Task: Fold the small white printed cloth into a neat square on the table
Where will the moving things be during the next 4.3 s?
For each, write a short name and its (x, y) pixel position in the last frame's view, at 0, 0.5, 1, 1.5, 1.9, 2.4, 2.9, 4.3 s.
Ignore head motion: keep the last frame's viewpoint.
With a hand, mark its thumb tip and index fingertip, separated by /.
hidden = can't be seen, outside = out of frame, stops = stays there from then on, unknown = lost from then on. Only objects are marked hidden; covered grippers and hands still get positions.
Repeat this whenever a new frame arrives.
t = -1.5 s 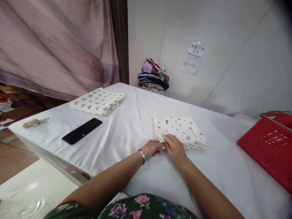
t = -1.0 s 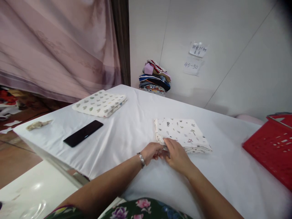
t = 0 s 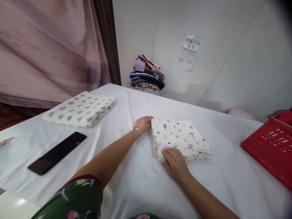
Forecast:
left hand: (150, 123)/(154, 121) (149, 123)/(152, 121) (162, 142)/(163, 133) (163, 149)/(166, 140) (163, 151)/(166, 141) (164, 151)/(166, 141) (165, 152)/(170, 145) (165, 161)/(173, 153)
right hand: (168, 159)/(161, 154) (164, 157)/(159, 156) (163, 157)/(158, 155) (164, 158)/(159, 156) (179, 165)/(174, 155) (201, 157)/(198, 148) (197, 148)/(195, 139) (159, 130)/(161, 121)

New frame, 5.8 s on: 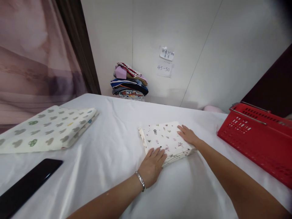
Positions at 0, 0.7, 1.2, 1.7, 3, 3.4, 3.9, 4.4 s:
left hand: (162, 166)/(168, 156) (164, 168)/(169, 158) (166, 171)/(172, 161) (166, 173)/(172, 161) (151, 143)/(151, 136) (153, 130)/(148, 128) (149, 129)/(147, 126) (155, 169)/(163, 153)
right hand: (178, 132)/(178, 127) (191, 139)/(189, 137) (181, 151)/(179, 142) (172, 172)/(167, 156) (167, 181)/(162, 164) (167, 181)/(162, 164) (167, 181)/(162, 163) (196, 143)/(195, 135)

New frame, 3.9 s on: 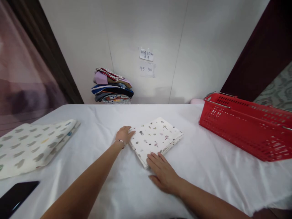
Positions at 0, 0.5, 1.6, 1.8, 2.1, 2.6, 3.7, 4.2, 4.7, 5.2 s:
small white cloth with palm tree and rainbow print: (154, 138) (153, 139) (155, 139) (157, 139) (165, 141) (160, 145) (153, 148) stops
left hand: (135, 131)/(132, 128) (141, 168)/(147, 151) (140, 156)/(149, 147) (142, 156)/(150, 148) (146, 155)/(152, 147) (140, 137)/(141, 137) (136, 141)/(135, 138) (133, 135)/(134, 137) (131, 136)/(133, 139) (131, 136)/(133, 139)
right hand: (153, 177)/(146, 161) (178, 136)/(178, 128) (178, 128)/(176, 123) (180, 127)/(177, 122) (189, 120)/(184, 119) (177, 113)/(176, 119) (137, 133)/(131, 132) (137, 133)/(133, 132) (137, 133)/(135, 133) (137, 133)/(136, 133)

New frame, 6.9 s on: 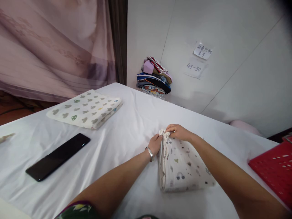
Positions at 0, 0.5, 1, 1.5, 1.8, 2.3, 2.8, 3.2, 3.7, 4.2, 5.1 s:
small white cloth with palm tree and rainbow print: (184, 162) (184, 162) (183, 162) (183, 160) (184, 160) (181, 160) (184, 163) (187, 164) (189, 162) (191, 116) (176, 143)
left hand: (163, 136)/(163, 140) (163, 135)/(163, 140) (165, 135)/(165, 137) (165, 138)/(164, 138) (164, 138)/(163, 138) (163, 137)/(162, 139) (166, 139)/(167, 135) (173, 144)/(176, 138) (166, 136)/(168, 132) (168, 118)/(170, 109) (152, 163)/(161, 152)
right hand: (168, 136)/(164, 135) (169, 135)/(167, 134) (167, 134)/(164, 131) (167, 140)/(166, 130) (170, 142)/(170, 131) (182, 141)/(183, 133) (186, 141)/(180, 131) (188, 142)/(180, 136) (203, 142)/(199, 137) (221, 131)/(211, 121) (195, 165)/(186, 156)

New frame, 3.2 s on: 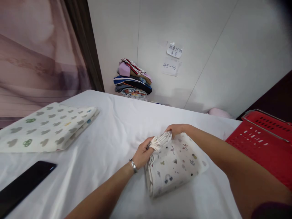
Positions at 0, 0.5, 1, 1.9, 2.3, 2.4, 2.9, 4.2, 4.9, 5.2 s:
small white cloth with palm tree and rainbow print: (173, 162) (173, 159) (167, 115) (160, 144) (161, 146) (161, 146) (160, 145) (158, 146) (158, 145) (159, 153)
left hand: (156, 147)/(158, 139) (148, 139)/(150, 135) (144, 121)/(145, 112) (137, 172)/(145, 158) (142, 167)/(143, 166) (142, 159)/(143, 162) (144, 154)/(144, 145) (152, 136)/(148, 127) (142, 140)/(133, 131) (142, 144)/(136, 137)
right hand: (173, 139)/(165, 135) (184, 137)/(180, 132) (195, 123)/(186, 116) (181, 161)/(171, 154) (180, 163)/(173, 156) (179, 162)/(173, 156) (180, 163)/(173, 156) (167, 134)/(167, 127) (179, 146)/(176, 138) (184, 165)/(181, 155)

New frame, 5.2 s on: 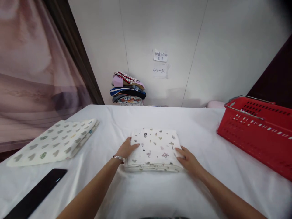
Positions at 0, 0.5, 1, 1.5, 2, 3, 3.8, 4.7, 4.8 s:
small white cloth with palm tree and rainbow print: (154, 150) (155, 154) (160, 154) (166, 150) (166, 148) stops
left hand: (138, 144)/(133, 139) (138, 150)/(131, 144) (141, 135)/(137, 127) (139, 136)/(138, 137) (151, 148)/(149, 152) (144, 133)/(140, 131) (141, 131)/(140, 132) (141, 131)/(139, 130) (142, 132)/(139, 129)
right hand: (178, 157)/(175, 149) (173, 144)/(170, 137) (174, 142)/(177, 143) (182, 144)/(183, 144) (160, 170)/(158, 167) (157, 183)/(151, 172) (158, 186)/(149, 174) (159, 183)/(148, 178) (159, 183)/(148, 178)

